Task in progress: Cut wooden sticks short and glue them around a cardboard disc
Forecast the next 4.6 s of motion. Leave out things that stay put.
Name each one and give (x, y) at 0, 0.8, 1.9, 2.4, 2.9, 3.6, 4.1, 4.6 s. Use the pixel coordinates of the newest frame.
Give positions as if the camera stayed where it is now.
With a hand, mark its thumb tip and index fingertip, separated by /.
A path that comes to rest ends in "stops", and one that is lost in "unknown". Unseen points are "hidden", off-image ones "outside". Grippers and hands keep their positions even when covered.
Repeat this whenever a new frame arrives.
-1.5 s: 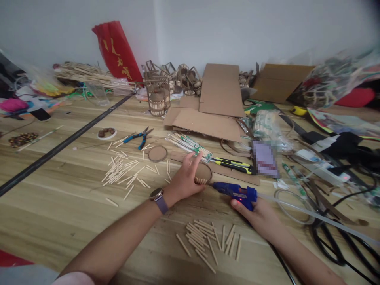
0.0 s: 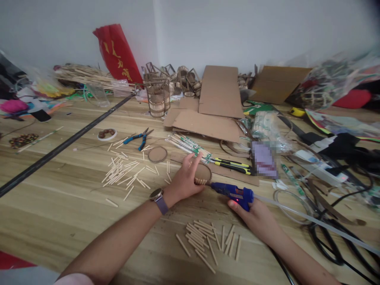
blue hot glue gun: (239, 196) (239, 196) (258, 185) (255, 187) stops
short wooden stick: hidden hidden hidden hidden hidden (220, 221) (225, 196) (218, 188)
right hand: (227, 200)/(222, 195) (229, 200)/(223, 195) (249, 193)/(250, 201) (237, 226)/(232, 229) (228, 240)/(219, 247) (231, 230)/(223, 238) (225, 194)/(221, 194) (221, 189)/(218, 191)

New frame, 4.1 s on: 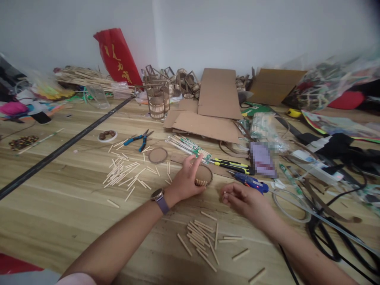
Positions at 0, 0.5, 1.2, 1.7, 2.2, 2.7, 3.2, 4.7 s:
short wooden stick: (224, 196) (218, 187) (213, 188) (207, 185) (209, 184) (209, 183) hidden hidden
right hand: (225, 193)/(221, 194) (221, 189)/(218, 190) (217, 189)/(215, 191) (212, 185)/(209, 187) (212, 183)/(210, 187) (212, 183)/(209, 185) (235, 182)/(236, 187) (244, 195)/(238, 199)

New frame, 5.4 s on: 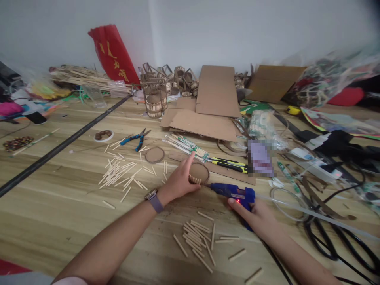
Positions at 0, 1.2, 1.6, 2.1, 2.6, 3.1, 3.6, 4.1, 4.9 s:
blue hot glue gun: (240, 196) (234, 197) (234, 197) (234, 197) (234, 197) (234, 197) (239, 194) (244, 186) (244, 185)
short wooden stick: (205, 216) (205, 216) (205, 216) (205, 216) (205, 216) (205, 216) (205, 216) (205, 216) (205, 197)
right hand: (228, 199)/(230, 209) (223, 198)/(221, 202) (223, 199)/(220, 200) (223, 199)/(220, 201) (223, 199)/(219, 198) (224, 199)/(219, 198) (224, 196)/(225, 202) (245, 191)/(254, 202) (208, 207)/(201, 208)

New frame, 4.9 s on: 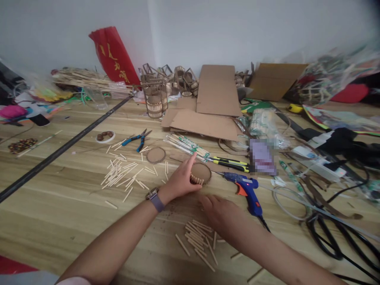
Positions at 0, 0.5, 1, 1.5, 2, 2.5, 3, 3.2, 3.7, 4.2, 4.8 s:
short wooden stick: (207, 196) (207, 185) (205, 185) (205, 184) (205, 184) (205, 183) (205, 183) hidden hidden hidden hidden
right hand: (210, 207)/(203, 208) (211, 185)/(208, 188) (208, 184)/(205, 186) (208, 184)/(205, 186) (208, 184)/(205, 186) (208, 184)/(205, 185) (208, 184)/(205, 186) (208, 183)/(202, 181) (249, 190)/(259, 201) (248, 192)/(248, 190) (245, 188)/(239, 188)

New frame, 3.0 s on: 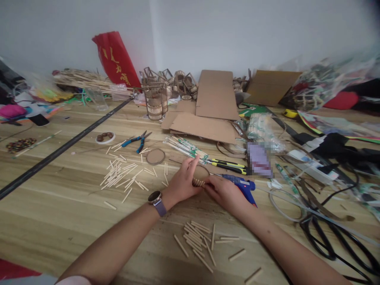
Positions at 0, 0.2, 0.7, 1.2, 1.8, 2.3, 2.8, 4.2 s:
blue hot glue gun: (243, 186) (243, 186) (243, 187) (243, 182) (248, 184) (241, 195) (237, 197) (235, 197)
right hand: (206, 186)/(204, 188) (206, 185)/(201, 183) (246, 191)/(256, 203) (245, 193)/(245, 192) (242, 189)/(236, 190) (230, 198)/(234, 211) (227, 201)/(226, 206) (226, 200)/(225, 206)

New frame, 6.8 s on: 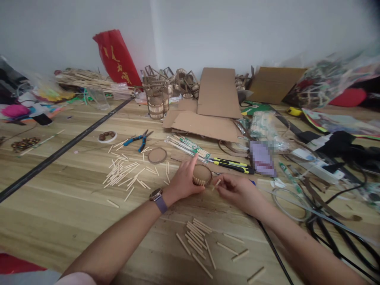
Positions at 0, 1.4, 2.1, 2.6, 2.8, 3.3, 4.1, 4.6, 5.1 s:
blue hot glue gun: (251, 182) (251, 182) (251, 182) (243, 185) (244, 187) (252, 180) (251, 191) (252, 190) (248, 194)
short wooden stick: (216, 185) (206, 185) (206, 184) hidden hidden hidden hidden hidden hidden
right hand: (219, 187)/(215, 190) (208, 184)/(205, 188) (209, 184)/(204, 183) (243, 193)/(256, 205) (240, 196)/(250, 202) (253, 189)/(244, 187) (239, 193)/(234, 204) (239, 191)/(236, 202) (232, 197)/(238, 209)

